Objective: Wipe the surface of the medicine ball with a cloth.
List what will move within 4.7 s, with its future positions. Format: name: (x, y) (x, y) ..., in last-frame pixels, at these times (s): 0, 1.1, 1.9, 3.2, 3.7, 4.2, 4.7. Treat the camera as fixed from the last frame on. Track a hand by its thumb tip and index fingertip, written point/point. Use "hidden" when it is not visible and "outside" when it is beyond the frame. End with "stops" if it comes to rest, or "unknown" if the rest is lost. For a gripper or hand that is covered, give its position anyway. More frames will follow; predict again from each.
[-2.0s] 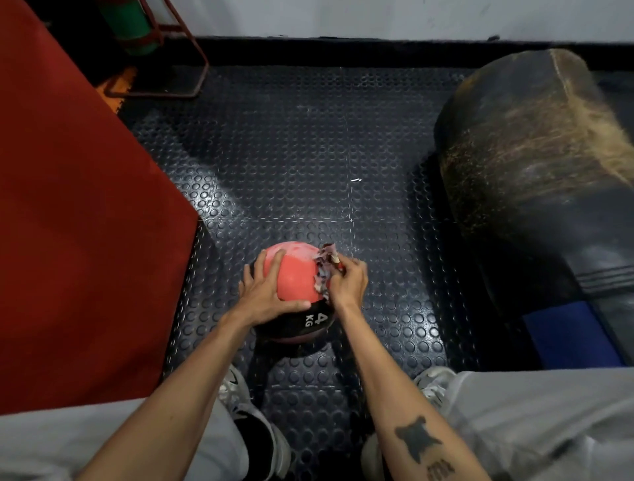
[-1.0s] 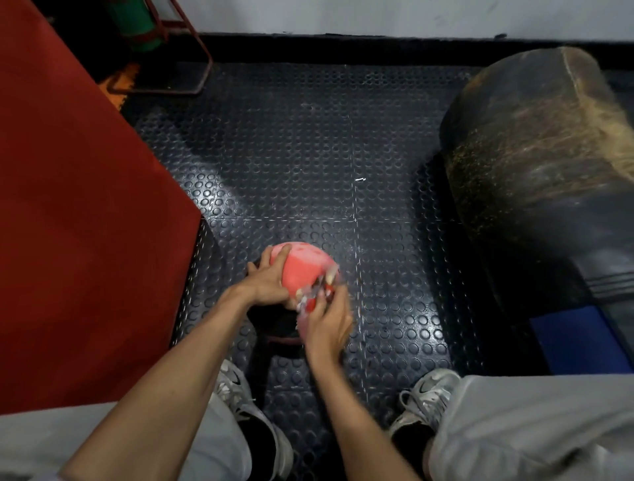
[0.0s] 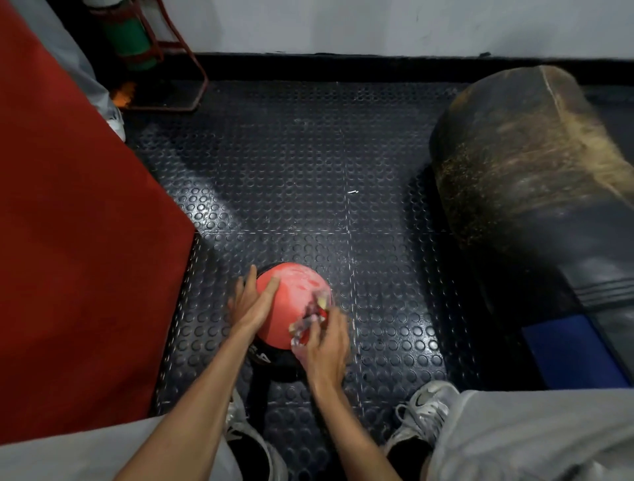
red and black patterned cloth: (312, 319) (290, 311) (308, 295) (293, 298) (312, 282) (293, 311) (295, 307)
left hand: (279, 277)/(254, 268) (279, 269)/(268, 263) (280, 271)/(269, 266) (272, 288)/(265, 278) (268, 286)/(268, 276) (243, 276)/(245, 274) (279, 270)/(245, 270)
right hand: (318, 315)/(323, 307) (298, 302)/(298, 288) (317, 286)/(314, 281) (296, 288)/(292, 289) (321, 269)/(317, 271) (296, 306)/(301, 288) (301, 297)/(303, 284)

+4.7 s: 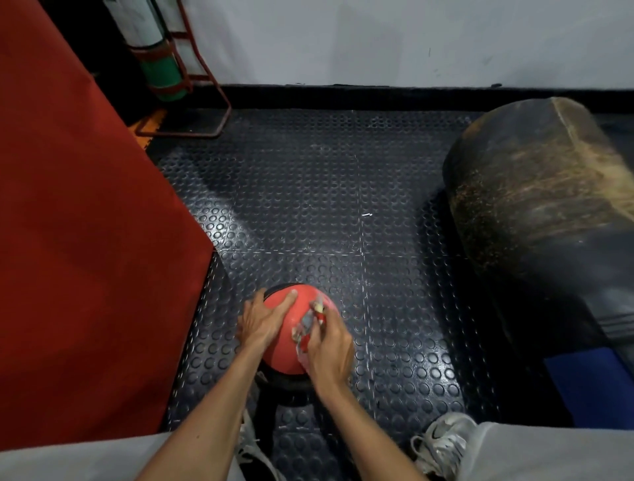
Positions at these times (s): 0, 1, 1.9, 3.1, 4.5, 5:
red and black medicine ball: (293, 335) (284, 333) (284, 335) (280, 334) (269, 333) (271, 334)
red and black patterned cloth: (309, 327) (296, 337) (315, 320) (307, 335) (293, 327) (314, 315)
left hand: (295, 290)/(261, 289) (276, 287)/(252, 295) (276, 289)/(258, 289) (300, 289)/(277, 277) (273, 288)/(259, 282) (274, 288)/(261, 282)
right hand: (316, 317)/(318, 305) (303, 335)/(300, 327) (324, 312)/(323, 307) (313, 326)/(317, 315) (301, 321)/(302, 312) (321, 307)/(319, 308)

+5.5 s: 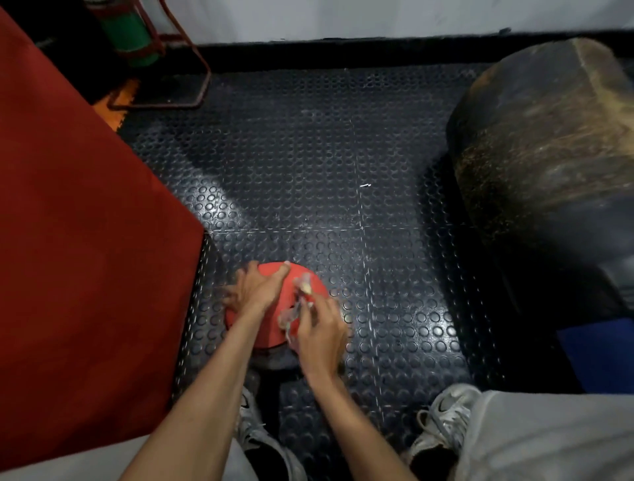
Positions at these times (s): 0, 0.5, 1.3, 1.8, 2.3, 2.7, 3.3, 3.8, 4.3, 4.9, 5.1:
red and black medicine ball: (278, 314) (334, 287) (322, 280) (330, 277) (339, 285) (341, 289) (341, 299) (347, 299) (348, 301) (345, 302) (345, 307)
red and black patterned cloth: (298, 308) (354, 271) (331, 288) (337, 269) (351, 240) (357, 271) (342, 265) (343, 276) (336, 286) (350, 275) (358, 273)
left hand: (287, 263)/(257, 264) (327, 256)/(306, 252) (323, 246)/(299, 239) (322, 243)/(302, 231) (343, 262)/(326, 238) (350, 307)/(319, 241) (352, 328)/(315, 257) (356, 323)/(330, 252) (351, 319)/(328, 256) (359, 341)/(329, 256) (353, 351)/(329, 263)
right hand: (305, 302)/(305, 290) (356, 277)/(358, 258) (337, 290)/(339, 270) (341, 269)/(341, 252) (357, 236)/(355, 236) (365, 272)/(356, 255) (352, 252)/(346, 255) (348, 272)/(347, 263) (342, 290)/(339, 276) (358, 269)/(354, 262) (372, 272)/(365, 271)

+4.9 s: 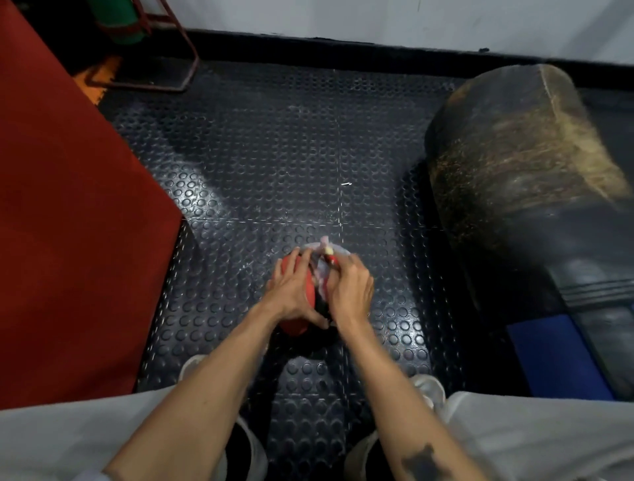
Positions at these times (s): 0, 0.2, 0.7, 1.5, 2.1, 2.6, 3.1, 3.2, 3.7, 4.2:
red and black medicine ball: (319, 291) (318, 296) (321, 292) (314, 301) (303, 301) (304, 307) (301, 315) (303, 316) (300, 313) (302, 321)
red and black patterned cloth: (325, 265) (333, 264) (323, 262) (332, 274) (314, 291) (335, 269) (315, 302) (331, 279) (323, 297) (321, 279)
left hand: (329, 328)/(306, 247) (323, 338)/(306, 253) (328, 320)/(305, 248) (335, 315)/(305, 246) (313, 323)/(288, 251) (318, 337)/(294, 257) (306, 358)/(289, 270) (310, 361)/(291, 273) (320, 333)/(281, 261) (323, 355)/(290, 272)
right hand: (333, 259)/(330, 253) (346, 263)/(340, 262) (332, 255)/(329, 256) (338, 267)/(335, 260) (320, 285)/(315, 280) (346, 268)/(342, 268) (321, 289)/(316, 290) (336, 268)/(335, 272) (327, 295)/(327, 284) (329, 265)/(325, 274)

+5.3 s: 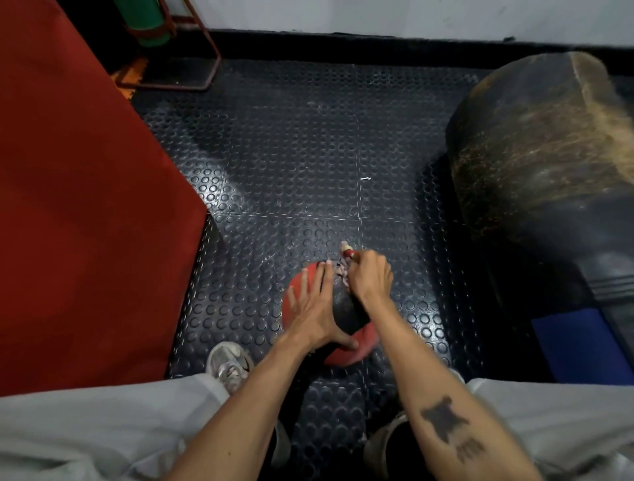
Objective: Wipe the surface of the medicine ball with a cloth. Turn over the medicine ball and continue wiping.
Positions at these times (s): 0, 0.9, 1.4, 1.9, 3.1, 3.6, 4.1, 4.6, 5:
red and black medicine ball: (332, 312) (327, 316) (326, 316) (337, 308) (346, 318) (317, 320) (316, 300) (319, 289) (323, 283)
red and black patterned cloth: (346, 265) (368, 268) (332, 280) (339, 275) (351, 268) (345, 282) (341, 288) (337, 248) (341, 256)
left hand: (358, 347)/(325, 261) (343, 349)/(307, 261) (336, 345)/(310, 265) (348, 337)/(315, 262) (358, 349)/(334, 266) (319, 318)/(289, 276) (320, 296)/(312, 252) (326, 268)/(305, 243) (333, 250)/(305, 234)
right hand: (353, 253)/(352, 262) (383, 252)/(386, 255) (322, 278)/(331, 256) (340, 270)/(341, 256) (357, 259)/(359, 261) (350, 274)/(345, 270) (344, 283)/(352, 272) (343, 243)/(340, 240) (343, 255)/(346, 250)

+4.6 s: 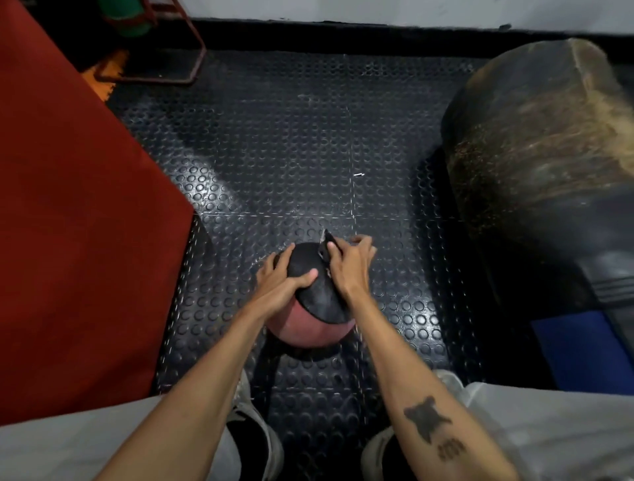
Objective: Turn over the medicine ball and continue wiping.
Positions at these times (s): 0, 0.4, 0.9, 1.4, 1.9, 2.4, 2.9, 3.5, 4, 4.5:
red and black medicine ball: (311, 295) (315, 288) (317, 285) (318, 286) (310, 288) (306, 294) (303, 304) (303, 307) (302, 304) (303, 315)
red and black patterned cloth: (329, 250) (333, 259) (345, 255) (327, 278) (337, 255) (324, 273) (339, 256) (325, 247) (308, 283) (314, 280)
left hand: (317, 273)/(295, 245) (324, 253)/(296, 236) (323, 250)/(290, 240) (321, 248)/(285, 243) (333, 310)/(305, 240) (313, 321)/(290, 246) (307, 349)/(300, 260) (311, 352)/(296, 263) (303, 348)/(291, 260) (296, 370)/(295, 279)
right hand: (335, 246)/(333, 242) (336, 258)/(338, 252) (351, 252)/(354, 250) (332, 276)/(333, 275) (343, 250)/(346, 249) (327, 273)/(332, 263) (343, 256)/(344, 255) (326, 245)/(328, 245) (313, 290)/(314, 285) (315, 281)/(318, 273)

